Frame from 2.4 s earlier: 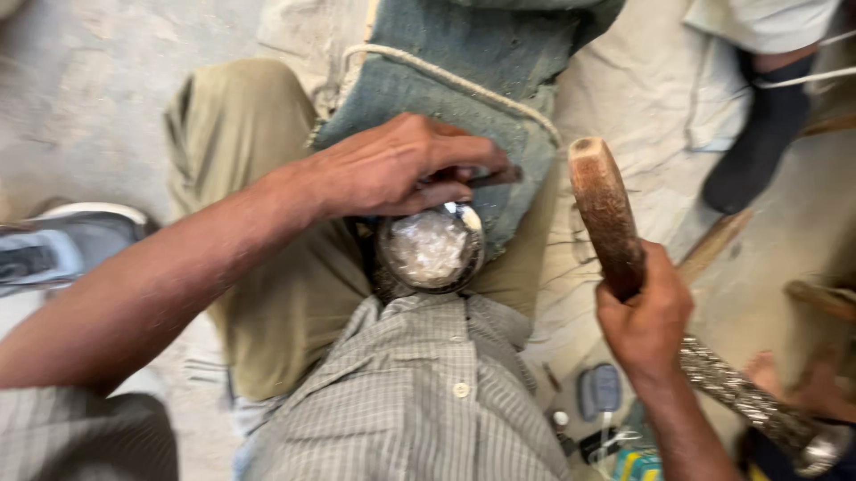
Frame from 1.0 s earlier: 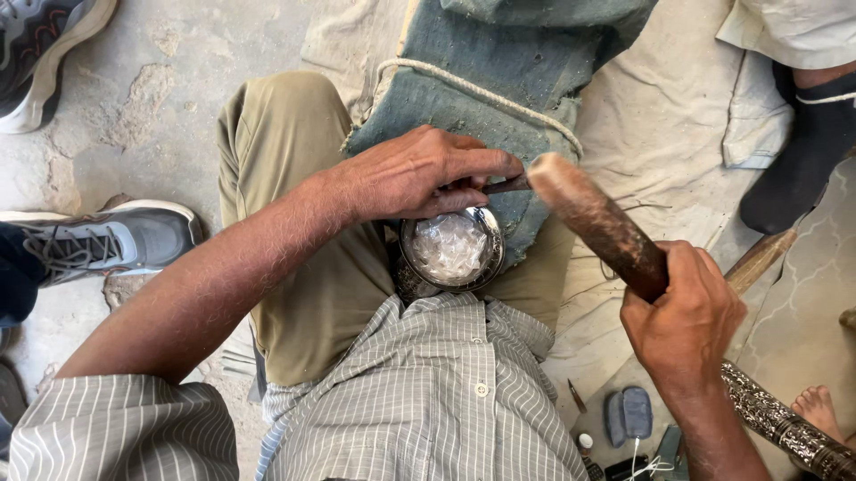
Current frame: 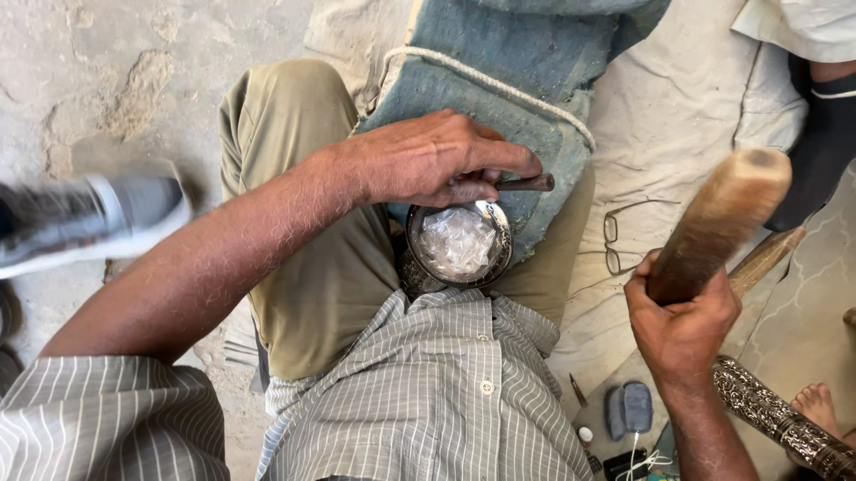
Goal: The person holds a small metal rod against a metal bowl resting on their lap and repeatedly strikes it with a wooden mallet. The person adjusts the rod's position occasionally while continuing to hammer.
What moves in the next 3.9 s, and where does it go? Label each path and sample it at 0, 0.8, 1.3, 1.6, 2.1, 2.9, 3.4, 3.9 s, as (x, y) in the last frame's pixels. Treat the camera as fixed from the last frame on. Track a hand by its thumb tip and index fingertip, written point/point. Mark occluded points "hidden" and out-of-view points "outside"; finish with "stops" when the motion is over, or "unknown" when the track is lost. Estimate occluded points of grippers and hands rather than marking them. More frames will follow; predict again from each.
wooden mallet stick: (709, 230) (642, 240) (643, 183) (612, 174) (672, 187) (627, 210) (660, 217) (616, 207)
small metal rod chisel: (515, 184) (516, 182) (491, 171) (491, 170) (497, 176) (499, 182) (501, 184) (487, 159)
left hand: (496, 204)/(534, 172) (496, 201)/(533, 172) (478, 192)/(496, 150) (480, 193)/(502, 148) (481, 198)/(508, 157) (486, 201)/(516, 166) (485, 206)/(520, 170) (466, 184)/(482, 148)
right hand: (640, 275)/(659, 266) (638, 281)/(658, 267) (642, 253)/(663, 236) (629, 245)/(644, 220) (629, 254)/(654, 229) (619, 252)/(637, 243) (619, 264)/(640, 259) (626, 265)/(643, 253)

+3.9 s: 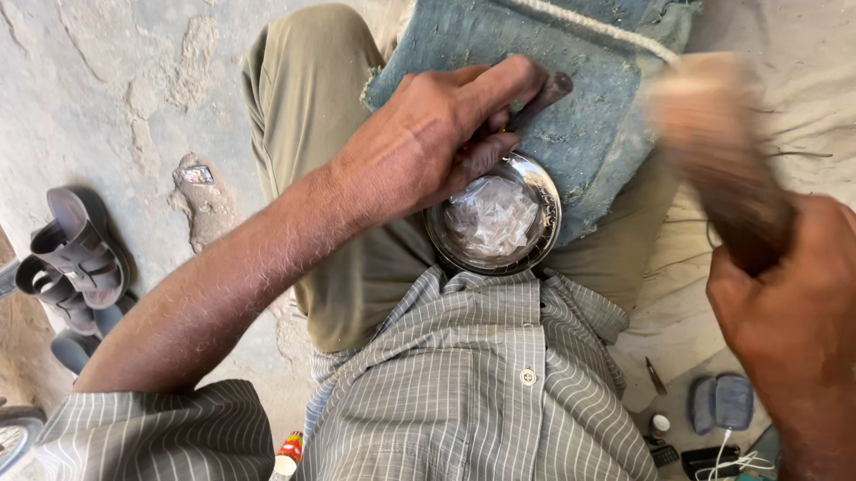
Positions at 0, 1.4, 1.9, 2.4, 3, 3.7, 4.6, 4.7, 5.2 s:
wooden mallet stick: (722, 163) (786, 150) (700, 170) (809, 208) (783, 141) (670, 158) (667, 143) (690, 132) (728, 131)
small metal rod chisel: (535, 107) (541, 127) (545, 131) (515, 104) (524, 109) (526, 121) (499, 93) (500, 95) (512, 108)
left hand: (509, 140)/(528, 91) (514, 158)/(555, 105) (520, 152)/(557, 108) (498, 142)/(500, 101) (503, 148)/(518, 88) (502, 150)/(531, 98) (489, 141)/(480, 103) (486, 140)/(477, 104) (489, 149)/(499, 95)
right hand: (729, 241)/(758, 226) (722, 223)/(765, 190) (715, 225)/(740, 206) (742, 211)/(752, 200) (721, 217)/(751, 173) (707, 216)/(736, 184) (708, 228)/(729, 200) (715, 219)/(736, 191) (717, 221)/(734, 179)

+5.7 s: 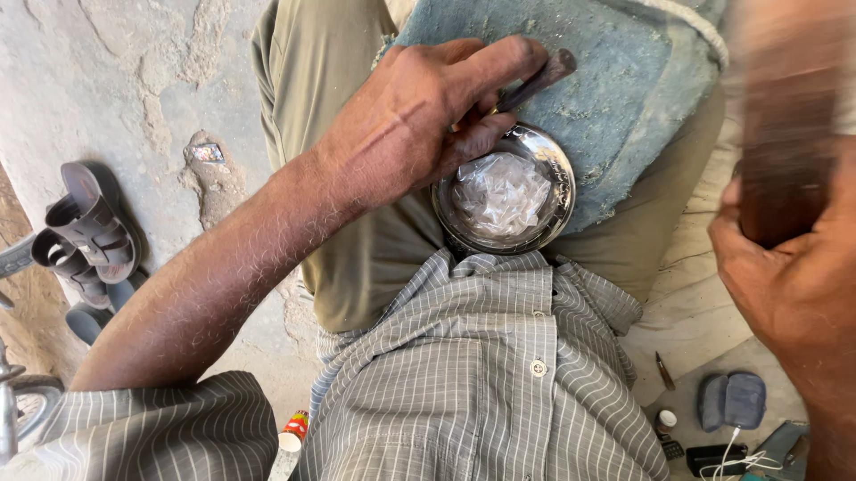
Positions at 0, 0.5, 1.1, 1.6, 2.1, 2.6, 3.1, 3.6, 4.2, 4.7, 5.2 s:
wooden mallet stick: (786, 120) (686, 136) (687, 135) (810, 212) (829, 338) outside (845, 282) (723, 209) (759, 169) (737, 130) (710, 155)
small metal rod chisel: (532, 83) (534, 88) (534, 93) (604, 105) (604, 133) (600, 119) (594, 136) (585, 116) (577, 98) (564, 91) (552, 74)
left hand: (503, 126)/(523, 67) (503, 126)/(528, 69) (509, 126)/(540, 66) (573, 135)/(628, 81) (576, 146)/(651, 109) (572, 145)/(626, 94) (565, 142)/(634, 108) (548, 136)/(618, 85) (549, 117)/(607, 69) (537, 110)/(597, 57) (526, 106)/(578, 39)
right hand: (719, 200)/(756, 147) (711, 207)/(749, 165) (714, 217)/(752, 174) (692, 280)/(733, 255) (721, 291)/(776, 284) (719, 294)/(772, 283) (704, 276)/(754, 261) (686, 280)/(724, 265) (684, 261)/(730, 241) (704, 238)/(745, 212) (695, 251)/(730, 231)

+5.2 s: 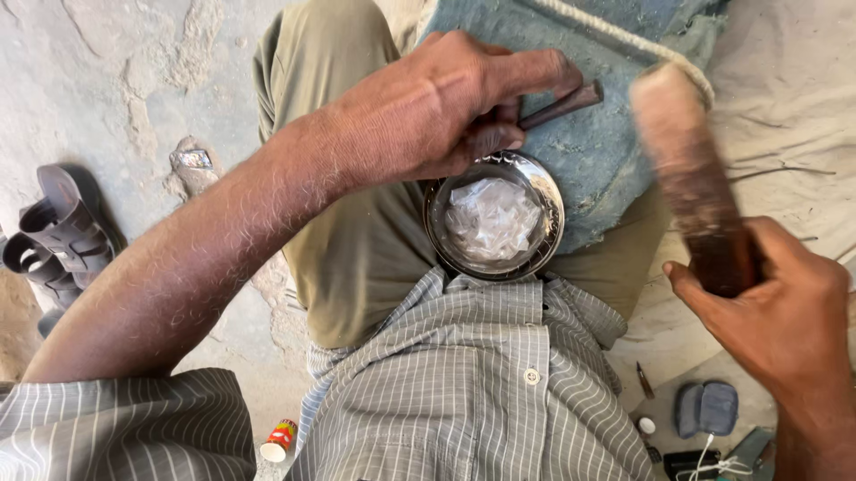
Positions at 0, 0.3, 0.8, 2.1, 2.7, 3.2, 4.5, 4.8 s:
wooden mallet stick: (695, 184) (792, 150) (781, 168) (817, 368) (847, 364) (599, 286) (572, 244) (644, 227)
small metal rod chisel: (552, 110) (544, 101) (539, 103) (606, 165) (596, 161) (478, 133) (542, 124) (558, 116)
left hand: (526, 137)/(579, 79) (514, 136)/(556, 71) (515, 138)/(556, 77) (579, 181)/(644, 151) (569, 182)/(626, 143) (500, 175)/(489, 106) (550, 156)/(553, 106) (553, 154)/(560, 106)
right hand: (680, 275)/(713, 257) (691, 237)/(716, 226) (687, 254)/(712, 249) (729, 311)/(787, 311) (796, 320)/(800, 332) (609, 288)/(639, 264) (551, 265)/(589, 218) (616, 294)/(655, 226)

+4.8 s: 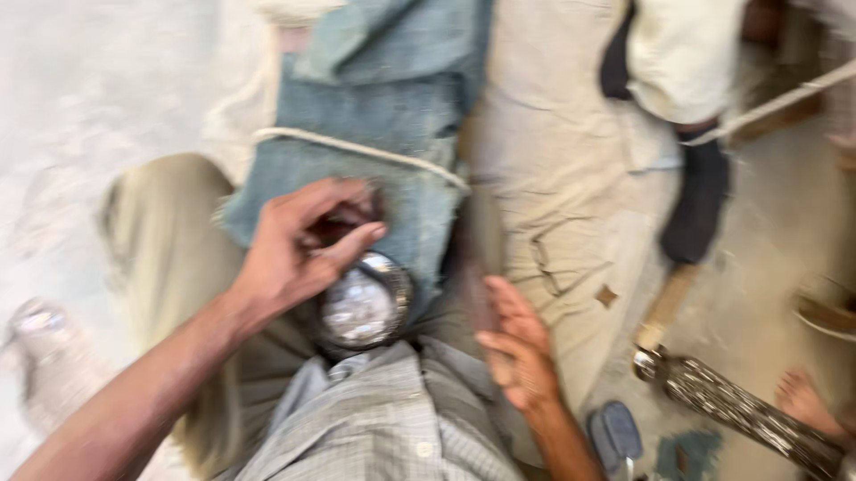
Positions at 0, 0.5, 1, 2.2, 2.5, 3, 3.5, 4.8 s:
wooden mallet stick: (479, 281) (538, 335) (622, 305) (564, 268) (539, 264) (569, 270) (608, 267) (508, 228)
small metal rod chisel: (368, 211) (401, 222) (406, 230) (408, 246) (406, 248) (410, 249) (410, 250) (382, 232)
left hand: (373, 237)/(367, 204) (389, 250)/(399, 211) (396, 257)/(417, 216) (399, 260)/(423, 228) (395, 262)/(421, 231) (397, 265)/(424, 234) (396, 265)/(425, 235) (379, 254)/(390, 209)
right hand: (475, 340)/(487, 278) (551, 341)/(516, 330) (553, 349)/(573, 327) (572, 304)/(586, 286) (569, 302)/(581, 287) (573, 313)/(584, 295) (572, 311)/(586, 298) (551, 273)/(559, 244)

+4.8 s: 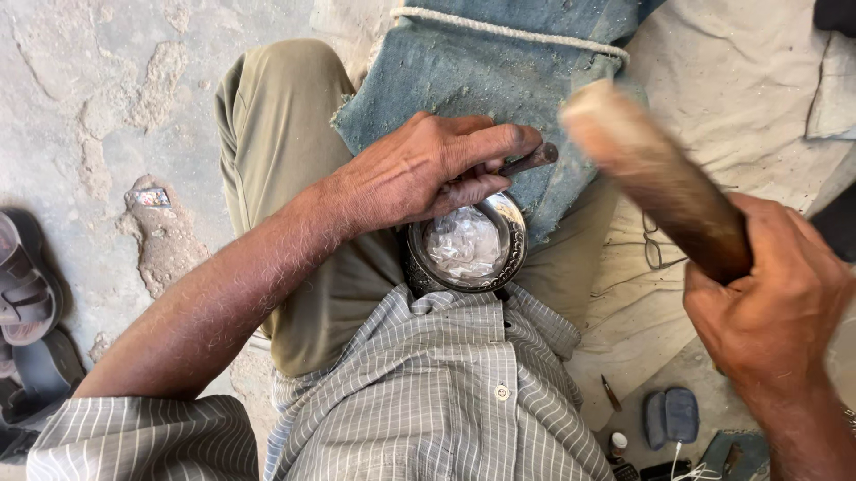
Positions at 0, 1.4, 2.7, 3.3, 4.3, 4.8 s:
wooden mallet stick: (662, 183) (762, 232) (565, 140) (613, 192) (722, 220) (623, 194)
small metal rod chisel: (522, 163) (531, 173) (439, 139) (507, 158) (521, 172) (492, 132)
left hand: (510, 188)/(540, 136) (519, 190)/(562, 158) (440, 167)/(447, 130) (473, 190)/(499, 162) (505, 190)/(550, 155) (484, 167)/(494, 126)
right hand: (702, 246)/(730, 214) (688, 258)/(711, 238) (654, 237)/(681, 197) (674, 250)/(699, 216) (670, 259)/(698, 244) (645, 260)/(679, 226)

